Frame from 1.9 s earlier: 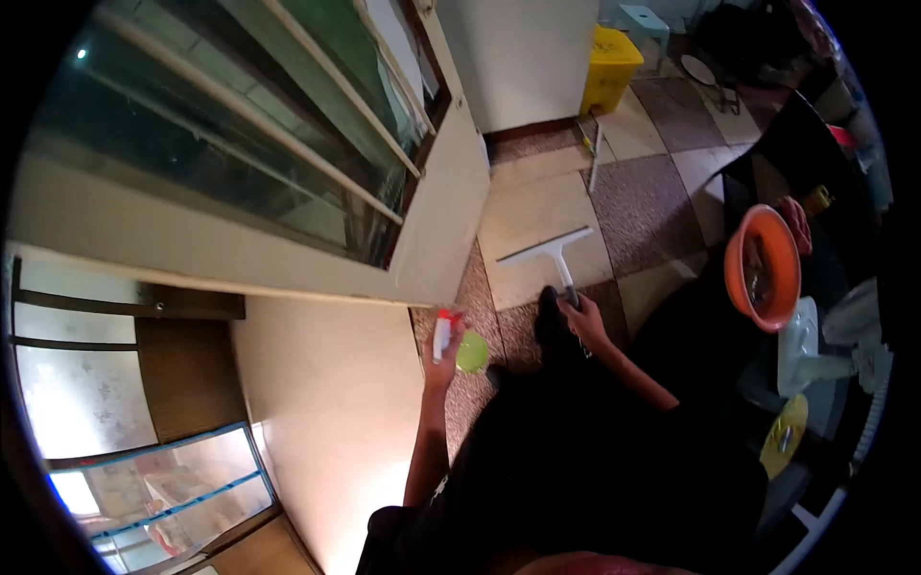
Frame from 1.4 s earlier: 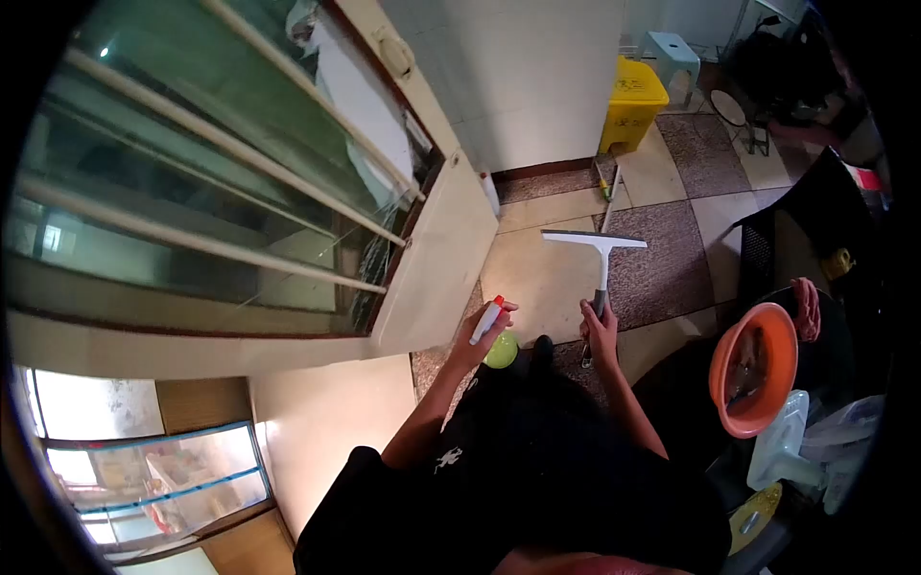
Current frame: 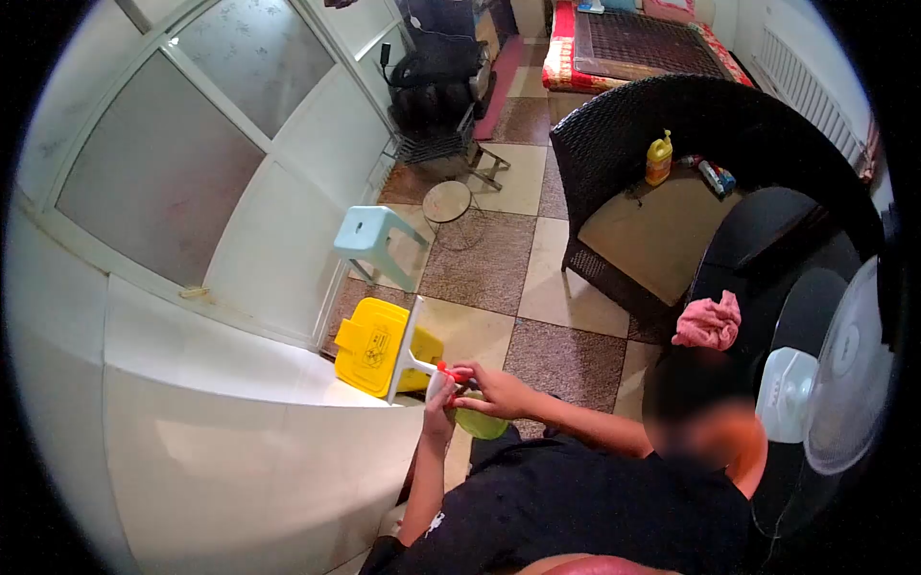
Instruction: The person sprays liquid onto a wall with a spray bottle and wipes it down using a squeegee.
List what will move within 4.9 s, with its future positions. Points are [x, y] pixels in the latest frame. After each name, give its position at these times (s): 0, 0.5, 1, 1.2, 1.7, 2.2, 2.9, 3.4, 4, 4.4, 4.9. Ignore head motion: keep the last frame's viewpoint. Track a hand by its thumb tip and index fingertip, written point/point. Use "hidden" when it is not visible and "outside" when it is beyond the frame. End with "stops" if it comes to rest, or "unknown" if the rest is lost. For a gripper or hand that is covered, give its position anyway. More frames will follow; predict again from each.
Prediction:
green spray bottle: [472, 413] [458, 257] [451, 152] [452, 127] [476, 79] [496, 41] [511, 27] [526, 27] [582, 27] [626, 35] [697, 45]
white squeegee with gray handle: [417, 364] [414, 226] [431, 133] [432, 107] [466, 68] [500, 33] [507, 21] [533, 19] [594, 21] [642, 34] [710, 45]
left hand: [453, 382]/[465, 373] [455, 229]/[455, 225] [461, 141]/[455, 132] [462, 120]/[455, 112] [484, 75]/[479, 71] [504, 37]/[503, 33] [518, 26]/[514, 23] [531, 25]/[531, 24] [587, 27]/[590, 27] [631, 36]/[636, 37] [700, 47]/[705, 47]
right hand: [458, 403]/[458, 369] [454, 262]/[454, 225] [450, 156]/[453, 135] [449, 124]/[453, 109] [472, 82]/[477, 73] [495, 47]/[503, 43] [509, 29]/[511, 27] outside outside outside outside

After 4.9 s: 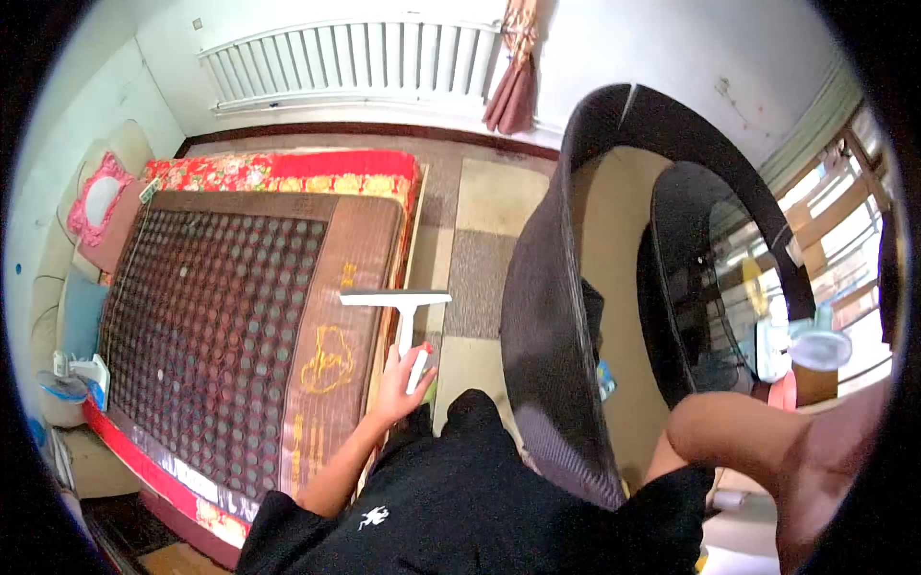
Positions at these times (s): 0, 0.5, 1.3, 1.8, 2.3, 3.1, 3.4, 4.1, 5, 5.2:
green spray bottle: [422, 377] [448, 234] [457, 93] [428, 56] [400, 59] [352, 88] [301, 98] [195, 88] [191, 133] [185, 128]
white squeegee with gray handle: [406, 318] [437, 188] [440, 72] [407, 43] [359, 62] [257, 120] [222, 113] [172, 108] [184, 132] [180, 123]
left hand: [432, 371]/[425, 349] [458, 227]/[453, 210] [461, 83]/[455, 80] [440, 48]/[422, 46] [381, 59]/[377, 65] [262, 113]/[274, 118] [229, 109]/[236, 111] [178, 103]/[182, 107] [185, 131]/[184, 134] [181, 122]/[180, 128]

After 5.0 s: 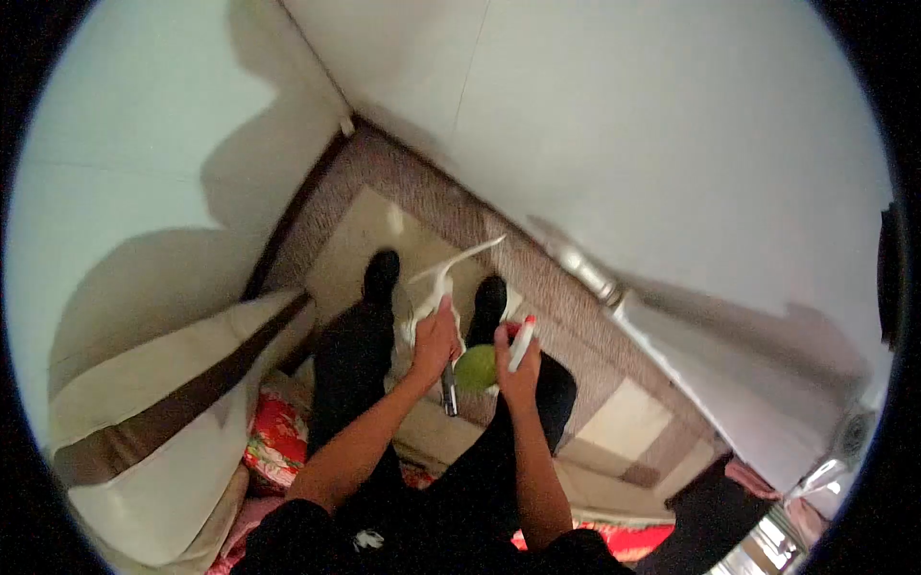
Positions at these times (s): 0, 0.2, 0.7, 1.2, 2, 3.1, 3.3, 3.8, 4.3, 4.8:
green spray bottle: [489, 362] [486, 385] [445, 543] [102, 439] hidden hidden outside [707, 524] [701, 488] [668, 560]
white squeegee with gray handle: [440, 292] [456, 323] [359, 390] [399, 333] [399, 312] [382, 376] [365, 495] hidden hidden hidden
left hand: [448, 299]/[451, 337] [470, 329]/[456, 369] [382, 420]/[384, 412] [429, 352]/[419, 353] [427, 325]/[428, 331] [397, 396]/[383, 371] unknown
right hand: [497, 335]/[508, 327] [506, 363]/[512, 350] outside/[569, 560] unknown

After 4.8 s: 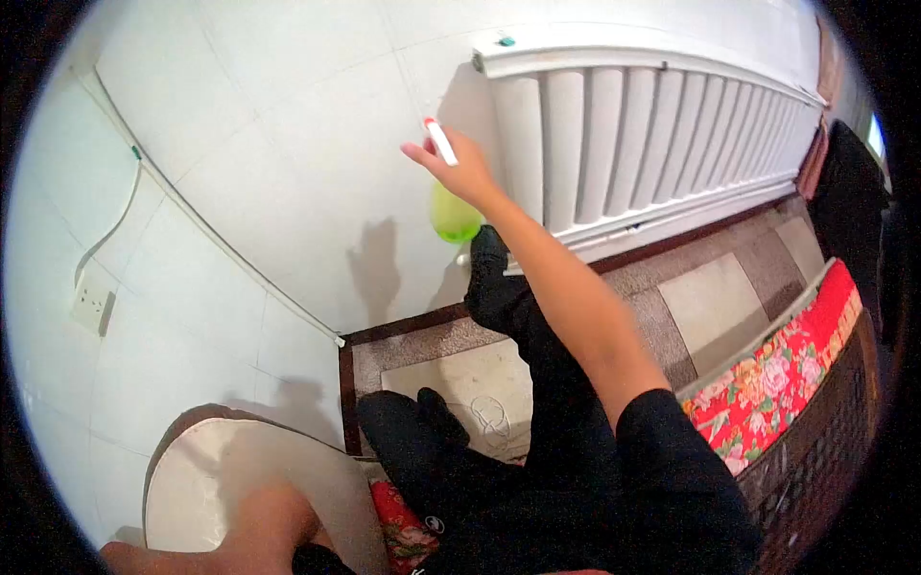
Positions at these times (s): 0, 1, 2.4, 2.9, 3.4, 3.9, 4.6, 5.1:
green spray bottle: [453, 197] [376, 160] [315, 206] [306, 219] [297, 232] [290, 236] [308, 210] [378, 150]
white squeegee with gray handle: hidden [181, 263] [274, 377] stops
right hand: [407, 142]/[428, 154] [337, 114]/[354, 122] [271, 173]/[293, 181] [257, 187]/[277, 193] [246, 208]/[268, 209] [241, 214]/[263, 214] [271, 173]/[286, 174] [364, 90]/[374, 101]

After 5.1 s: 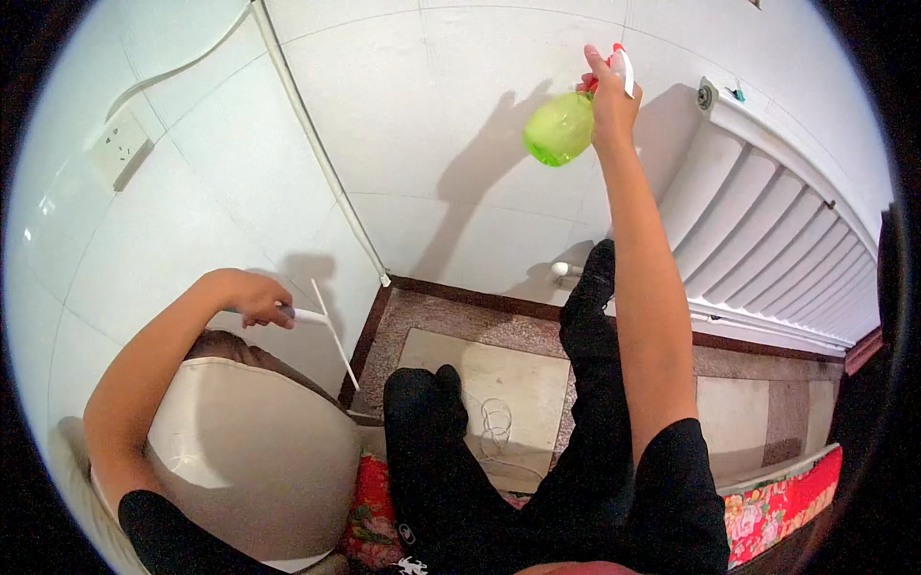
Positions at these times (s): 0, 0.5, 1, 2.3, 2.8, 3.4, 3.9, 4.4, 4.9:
green spray bottle: [567, 121] [613, 133] [640, 190] [617, 210] [598, 210] [586, 212] [521, 188] [396, 169] [381, 194]
white squeegee with gray handle: [304, 315] [304, 318] [310, 320] [308, 318] [307, 316] [310, 318] [313, 320] [317, 326] [324, 320]
right hand: [589, 47]/[587, 64] [627, 61]/[633, 86] [627, 123]/[650, 139] [654, 134]/[625, 150] [621, 126]/[604, 143] [599, 126]/[591, 151] [511, 122]/[515, 136] [373, 113]/[381, 124] [351, 143]/[358, 152]

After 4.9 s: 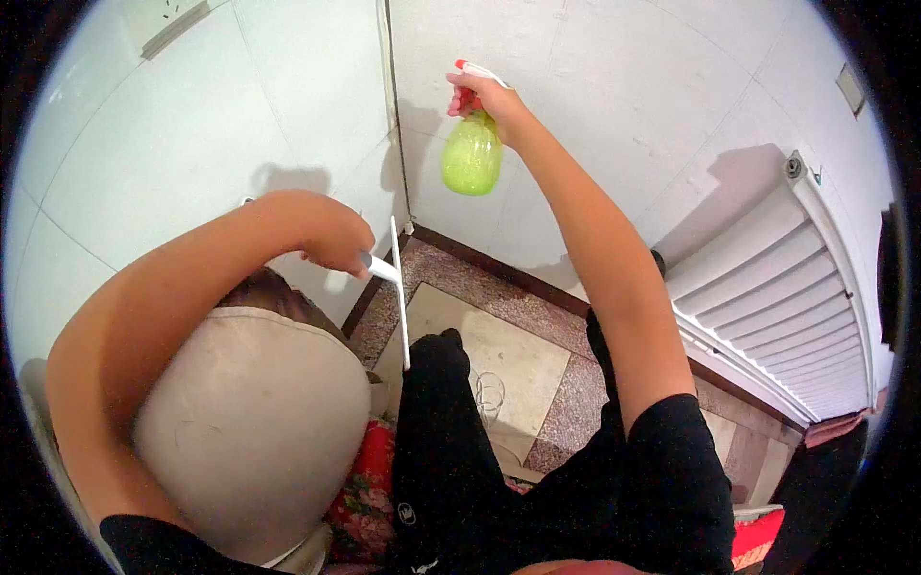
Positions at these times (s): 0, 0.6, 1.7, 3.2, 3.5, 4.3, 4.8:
green spray bottle: [472, 142] [614, 297] [597, 323] [555, 339] [547, 347] [467, 252] [470, 252]
white squeegee with gray handle: [380, 267] [394, 243] [567, 264] [589, 248] [659, 201] [731, 285] [724, 285]
left hand: [359, 279]/[339, 264] [368, 256]/[351, 239] [600, 314]/[581, 290] [583, 324]/[560, 283] [568, 309]/[558, 292] [420, 207]/[438, 213] [422, 209]/[438, 223]
right hand: [456, 78]/[459, 90] [599, 265]/[612, 252] [575, 277]/[580, 286] [580, 256]/[575, 265] [659, 197]/[644, 208] [732, 297]/[713, 303] [725, 299]/[706, 308]

